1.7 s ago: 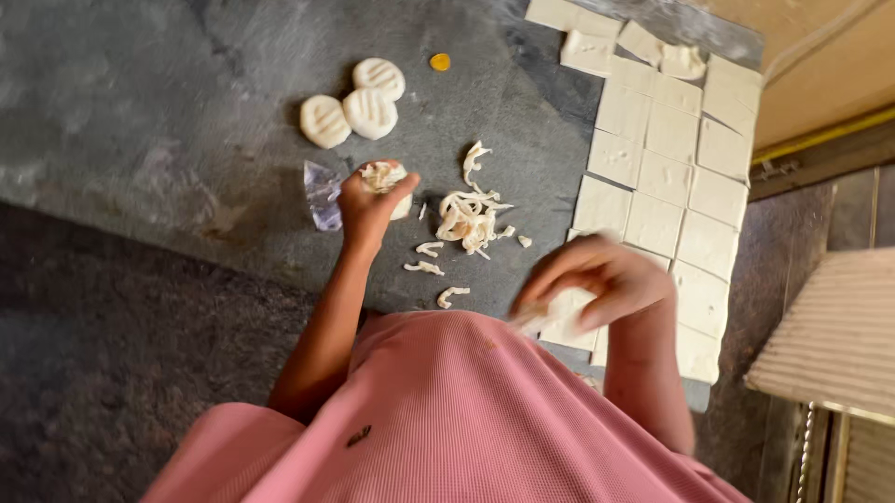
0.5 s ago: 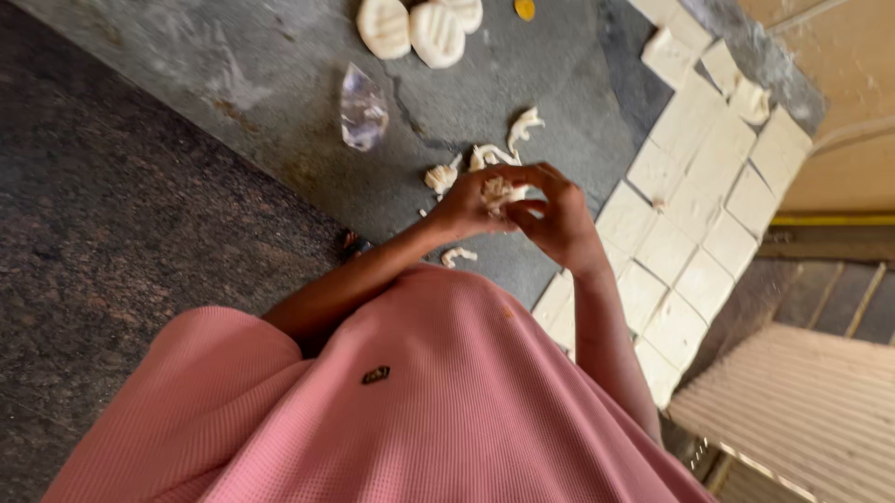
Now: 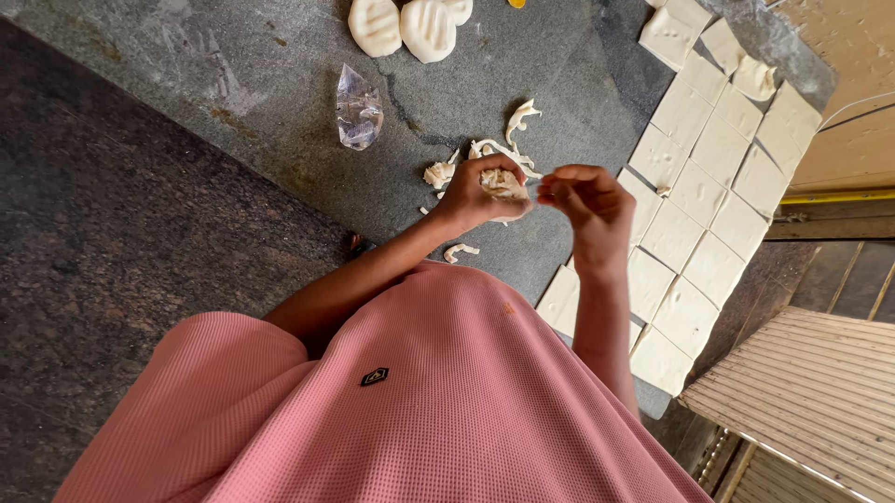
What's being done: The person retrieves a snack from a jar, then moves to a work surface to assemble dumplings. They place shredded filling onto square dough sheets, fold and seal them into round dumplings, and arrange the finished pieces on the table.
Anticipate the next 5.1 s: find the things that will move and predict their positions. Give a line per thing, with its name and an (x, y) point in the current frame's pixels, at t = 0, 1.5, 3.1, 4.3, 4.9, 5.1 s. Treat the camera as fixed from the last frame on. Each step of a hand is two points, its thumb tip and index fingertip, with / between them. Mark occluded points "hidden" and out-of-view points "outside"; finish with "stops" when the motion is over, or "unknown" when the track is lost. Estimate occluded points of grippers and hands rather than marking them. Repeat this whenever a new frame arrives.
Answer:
smooth round dough dumpling: (502, 187) (505, 234) (445, 156) (646, 158) (590, 193) (574, 197)
left hand: (527, 211)/(523, 185) (512, 273)/(519, 198) (434, 118)/(449, 122) (687, 215)/(712, 35) (585, 223)/(626, 110) (579, 209)/(613, 128)
right hand: (558, 184)/(555, 176) (505, 247)/(493, 204) (546, 191)/(568, 175) (686, 147)/(667, 120) (573, 204)/(589, 157) (561, 206)/(565, 177)

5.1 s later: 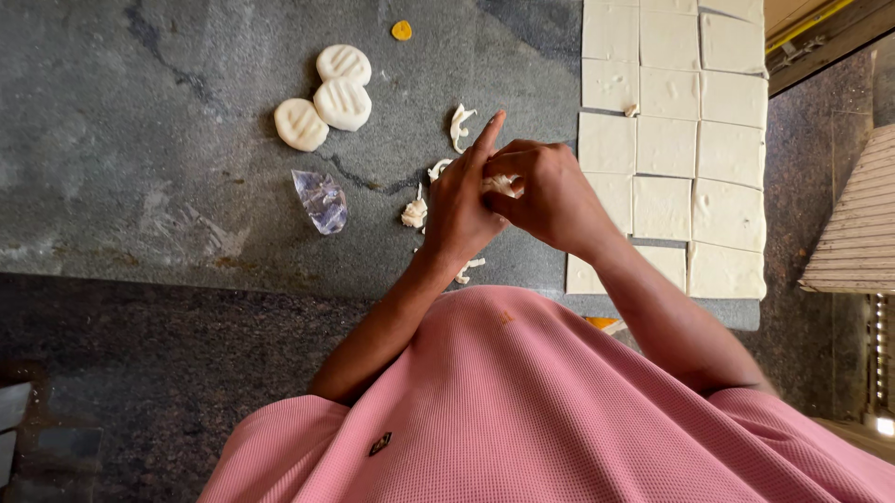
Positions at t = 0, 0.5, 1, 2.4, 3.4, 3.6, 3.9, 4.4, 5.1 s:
smooth round dough dumpling: (501, 186) (445, 199) (405, 209) hidden (535, 232) (506, 239) (404, 176) (353, 158) (353, 158)
left hand: (519, 190)/(495, 112) (501, 199)/(498, 167) (382, 177)/(403, 183) (391, 145)/(409, 139) (482, 209)/(479, 200) (502, 248)/(493, 207) (417, 179)/(405, 160) (308, 116)/(283, 119) (267, 123)/(251, 115)
right hand: (493, 200)/(481, 175) (489, 202)/(485, 189) (522, 167)/(503, 132) (526, 229)/(522, 201) (540, 228)/(555, 202) (522, 234)/(536, 209) (538, 188)/(545, 174) (537, 217)/(542, 213) (413, 159)/(418, 154)

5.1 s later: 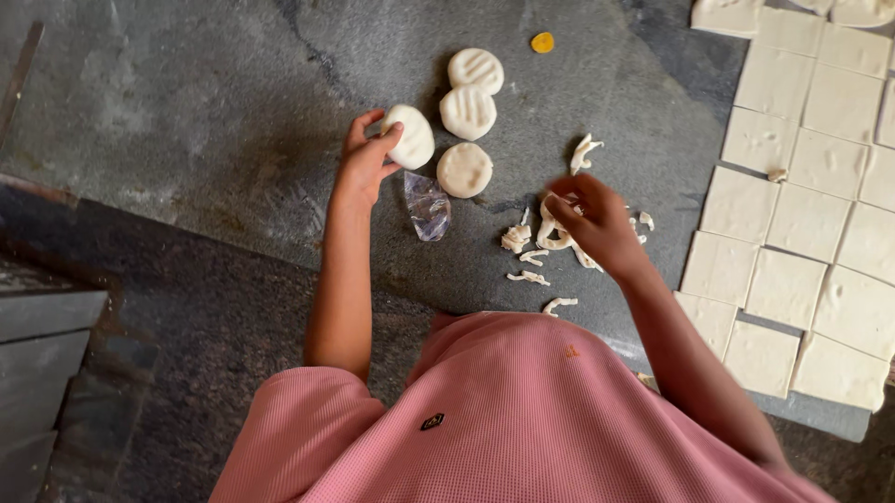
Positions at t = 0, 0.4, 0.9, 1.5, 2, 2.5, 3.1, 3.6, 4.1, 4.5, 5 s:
smooth round dough dumpling: (464, 169) (458, 163) (483, 197) (523, 215) (541, 222) (471, 196) (572, 237) (549, 250) (470, 173) stops
small torn piece of dough: hidden hidden hidden hidden hidden hidden hidden hidden (784, 330) (730, 331) (786, 377)
left hand: (399, 127)/(380, 113) (400, 138)/(384, 127) (464, 167)/(487, 146) (555, 217)/(539, 187) (574, 219)/(572, 196) (485, 178)/(493, 175) (599, 233)/(608, 211) (579, 263)/(580, 230) (552, 226)/(545, 186) (690, 312)/(685, 274) (690, 356)/(719, 331)
right hand: (549, 201)/(551, 193) (461, 167)/(477, 148) (485, 224)/(485, 174) (556, 232)/(561, 223) (588, 244)/(591, 231) (636, 292)/(642, 246) (591, 285)/(597, 264) (653, 279)/(660, 266) (760, 327)/(796, 309) (711, 333)/(738, 325) (796, 371)/(786, 367)

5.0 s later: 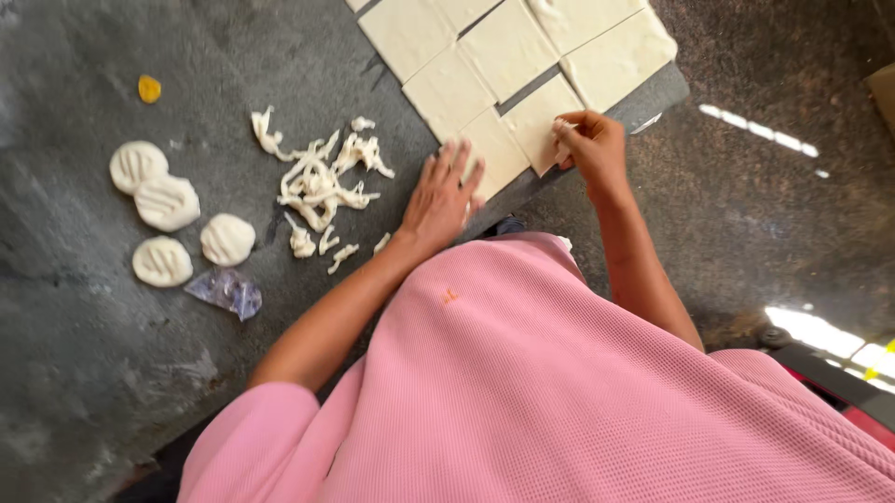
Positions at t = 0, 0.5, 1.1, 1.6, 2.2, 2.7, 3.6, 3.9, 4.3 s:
small clear plastic bag: (227, 292) (227, 292) (227, 292) (227, 292) (222, 294) (345, 235) (495, 164) (507, 146) (431, 60)
small torn piece of dough: (562, 137) (575, 115) (608, 54) (553, 35) (476, 106) (548, 75) (664, 118) (672, 121) (651, 129)
left hand: (483, 201)/(480, 161) (504, 129)/(476, 85) (550, 78)/(522, 25) (451, 125)/(442, 114) (243, 294)/(221, 330) (296, 226)/(304, 214) (514, 180)/(490, 160) (531, 160)/(503, 147) (463, 76)/(444, 66)
right hand: (559, 126)/(557, 127) (571, 100)/(566, 105) (604, 40)/(599, 46) (545, 29)/(547, 16) (475, 83)/(470, 78) (550, 49)/(550, 45) (681, 97)/(677, 91) (687, 103)/(685, 97) (663, 104)/(663, 96)

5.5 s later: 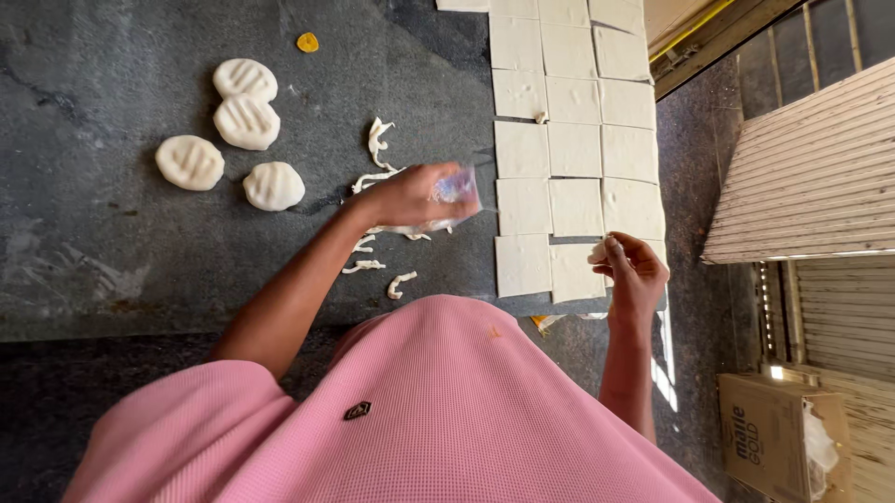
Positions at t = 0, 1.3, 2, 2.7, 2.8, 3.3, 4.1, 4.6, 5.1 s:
small clear plastic bag: (456, 190) (150, 229) (148, 238) stops
small torn piece of dough: (598, 253) (461, 173) hidden hidden hidden hidden hidden hidden hidden
round yellow snack chip: (308, 43) (308, 43) (308, 43) (305, 38) (303, 44) (422, 178) hidden hidden hidden
left hand: (473, 189)/(467, 180) (153, 235)/(123, 241) (264, 145)/(259, 137) (295, 48)/(306, 30) (291, 47)/(294, 37) (386, 130)/(393, 147) (532, 240)/(532, 224) (405, 211)/(395, 189) (399, 204)/(383, 186)
right hand: (616, 237)/(614, 232) (467, 181)/(457, 165) (417, 248)/(410, 229) (544, 262)/(546, 251) (558, 266)/(564, 255) (490, 285)/(517, 250) (635, 233)/(677, 247) (574, 248)/(619, 238) (493, 183)/(524, 150)

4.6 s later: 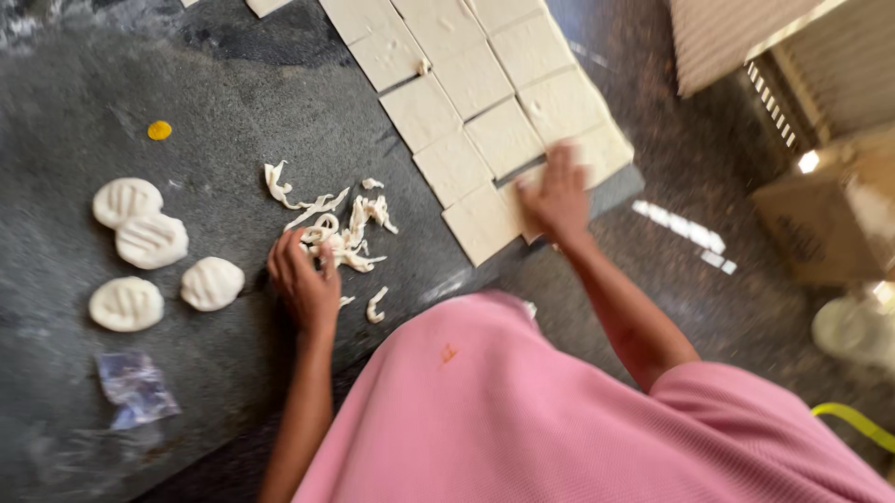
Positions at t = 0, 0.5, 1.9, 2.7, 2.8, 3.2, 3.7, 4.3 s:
left hand: (327, 244)/(304, 230) (319, 239)/(295, 231) (323, 223)/(300, 218) (320, 221)/(299, 222) (317, 220)/(296, 220) (311, 221)/(288, 216) stops
right hand: (513, 181)/(553, 145) (407, 159)/(416, 110) (579, 104)/(611, 88) unknown

